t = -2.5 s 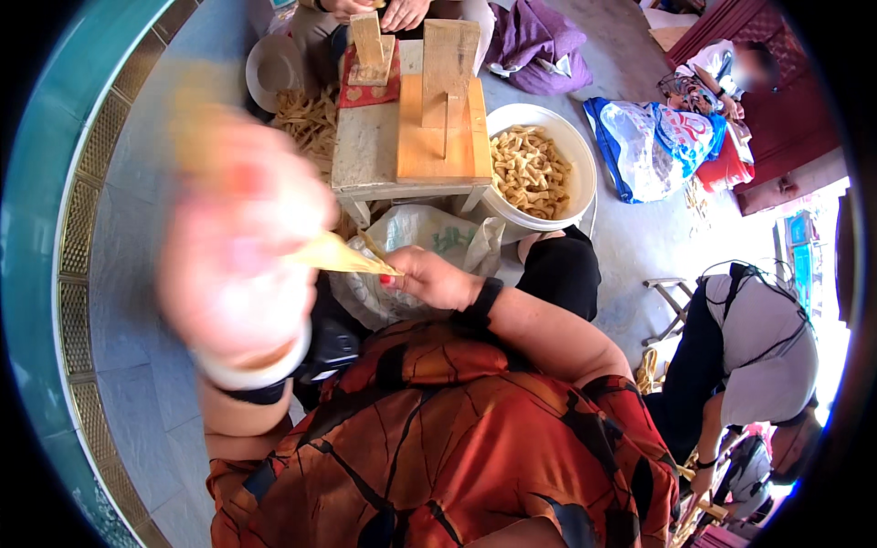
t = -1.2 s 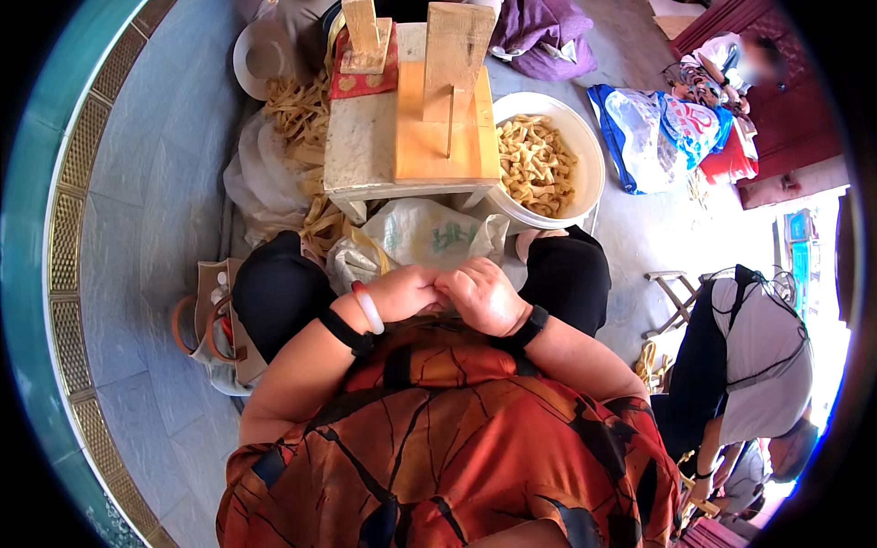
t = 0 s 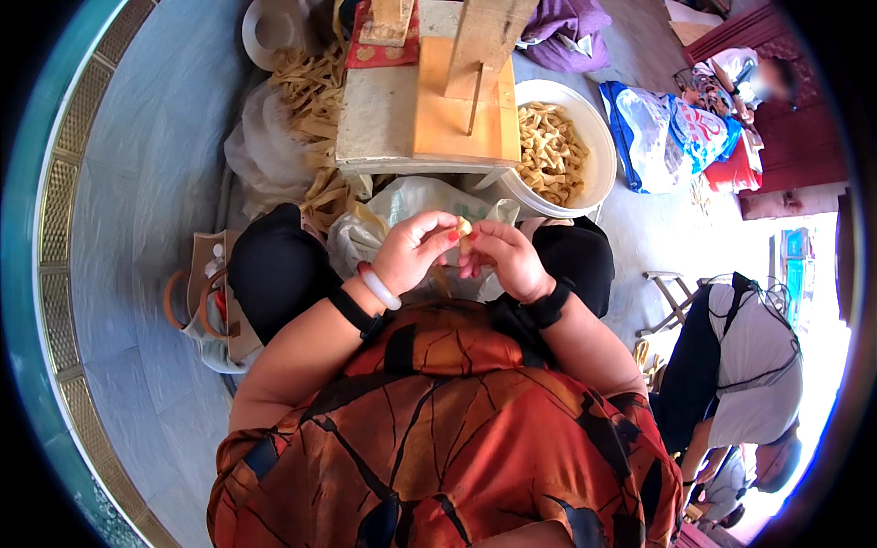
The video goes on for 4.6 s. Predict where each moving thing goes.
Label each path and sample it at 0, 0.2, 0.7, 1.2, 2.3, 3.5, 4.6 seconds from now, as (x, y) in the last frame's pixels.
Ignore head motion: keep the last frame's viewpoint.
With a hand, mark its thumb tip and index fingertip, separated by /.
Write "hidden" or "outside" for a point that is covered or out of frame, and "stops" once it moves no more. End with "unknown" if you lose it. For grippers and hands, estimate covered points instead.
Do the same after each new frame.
long pale yellow tofu skin strip: (463, 227) (443, 244) (446, 263) (465, 147) (446, 248) (470, 251) (447, 257)
left hand: (455, 231)/(458, 234) (434, 210)/(437, 218) (452, 220)/(451, 217) (445, 136)/(440, 155) (439, 248)/(437, 262) (463, 253)/(472, 232) (439, 221)/(445, 226)
right hand: (466, 243)/(463, 250) (454, 261)/(462, 263) (460, 271)/(467, 266) (509, 157)/(506, 148) (500, 243)/(488, 230) (474, 228)/(468, 226) (457, 271)/(473, 275)

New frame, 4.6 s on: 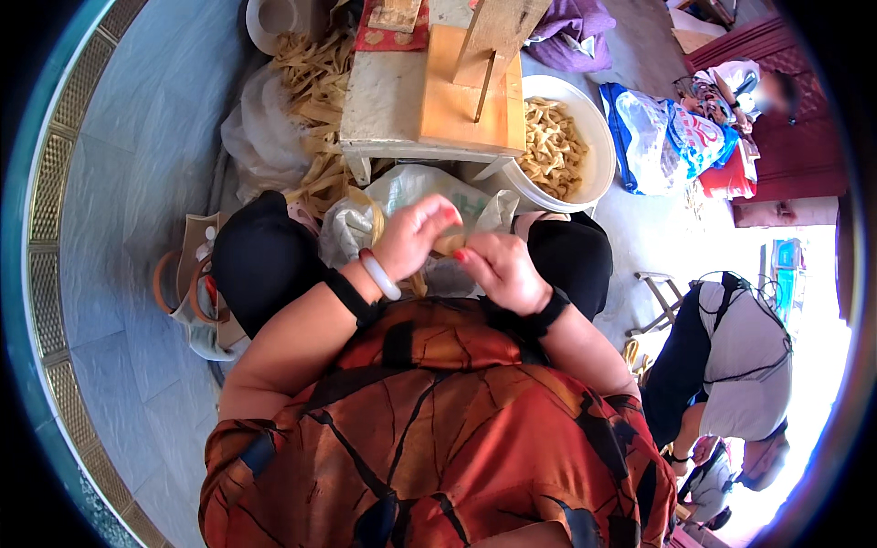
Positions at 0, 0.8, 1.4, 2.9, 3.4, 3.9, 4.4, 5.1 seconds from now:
long pale yellow tofu skin strip: (449, 242) (465, 201) (488, 191) (463, 229) (441, 241) (450, 229) (474, 86) (472, 202)
left hand: (443, 206)/(448, 212) (440, 196)/(431, 200) (470, 183)/(459, 184) (457, 233)/(461, 228) (434, 196)/(433, 200) (443, 202)/(445, 214) (449, 76)/(435, 93) (438, 213)/(439, 226)
right hand: (460, 256)/(475, 262) (503, 209)/(502, 199) (527, 172)/(530, 147) (471, 238)/(474, 230) (469, 263)/(470, 267) (473, 243)/(484, 235) (510, 102)/(511, 96) (522, 206)/(511, 191)

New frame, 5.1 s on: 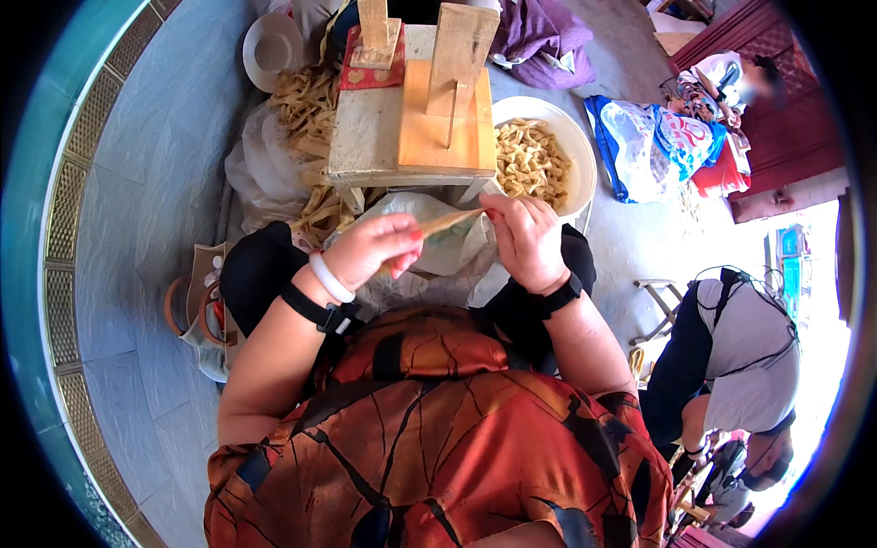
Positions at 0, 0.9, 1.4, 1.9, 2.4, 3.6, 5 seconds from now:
long pale yellow tofu skin strip: (445, 222) (456, 258) (435, 235) (439, 232) (430, 259) (423, 253) (441, 256)
left hand: (415, 234)/(417, 246) (445, 259)/(451, 243) (432, 246)/(437, 237) (430, 241)/(441, 233) (421, 223)/(424, 225) (430, 234)/(433, 247) (432, 251)/(441, 248)
right hand: (493, 223)/(481, 209) (455, 250)/(448, 238) (444, 266)/(446, 241) (442, 254)/(454, 255) (445, 265)/(452, 253) (466, 239)/(459, 224) (456, 254)/(458, 243)

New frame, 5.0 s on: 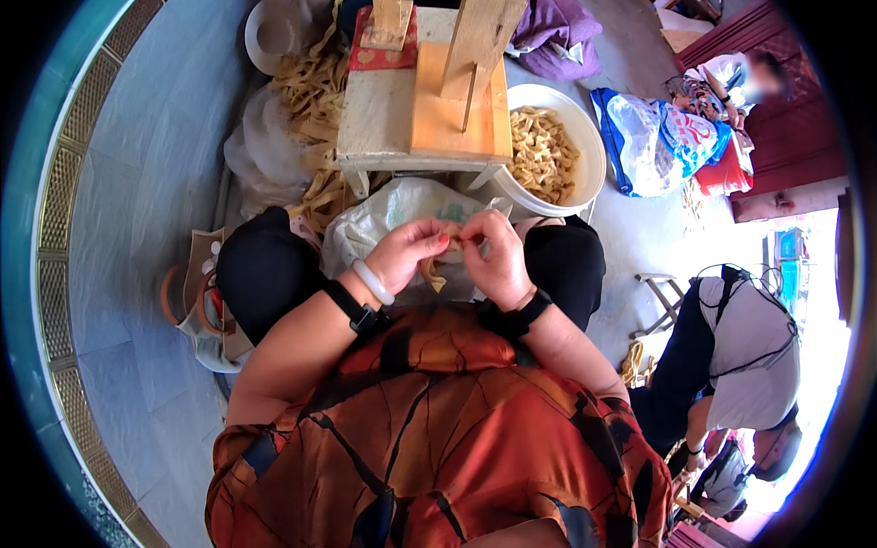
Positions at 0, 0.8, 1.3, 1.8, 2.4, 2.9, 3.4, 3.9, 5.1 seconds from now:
long pale yellow tofu skin strip: (451, 244) (446, 249) (458, 190) (442, 145) (446, 231) (455, 251) (445, 236) (444, 234) (431, 250)
left hand: (442, 238)/(450, 235) (432, 214)/(433, 211) (441, 175)/(434, 195) (433, 135)/(424, 145) (438, 235)/(454, 218) (455, 263)/(461, 246) (446, 240)/(444, 228) (443, 243)/(449, 233) (430, 212)/(430, 209)
right hand: (466, 242)/(470, 230) (462, 257)/(467, 247) (497, 196)/(498, 187) (531, 144)/(533, 118) (455, 277)/(443, 263) (466, 233)/(463, 235) (458, 249)/(455, 221) (463, 237)/(468, 231) (447, 265)/(456, 256)

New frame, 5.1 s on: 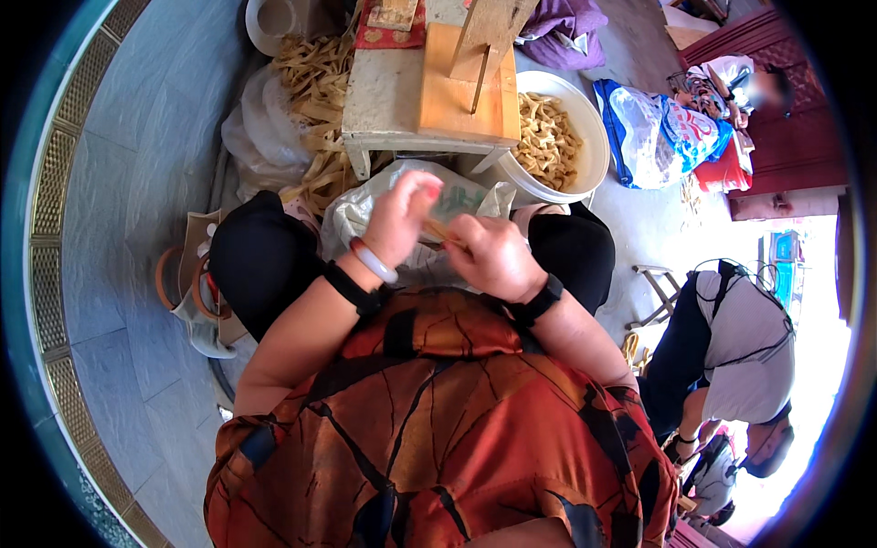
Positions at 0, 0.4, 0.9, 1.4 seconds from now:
long pale yellow tofu skin strip: (438, 230) (464, 177) (471, 136) (470, 215)
left hand: (439, 192)/(438, 189) (447, 163)/(436, 178) (461, 130)/(454, 134) (456, 229)/(456, 218)
right hand: (455, 245)/(464, 236) (498, 184)/(498, 175) (534, 128)/(537, 105) (509, 213)/(505, 206)

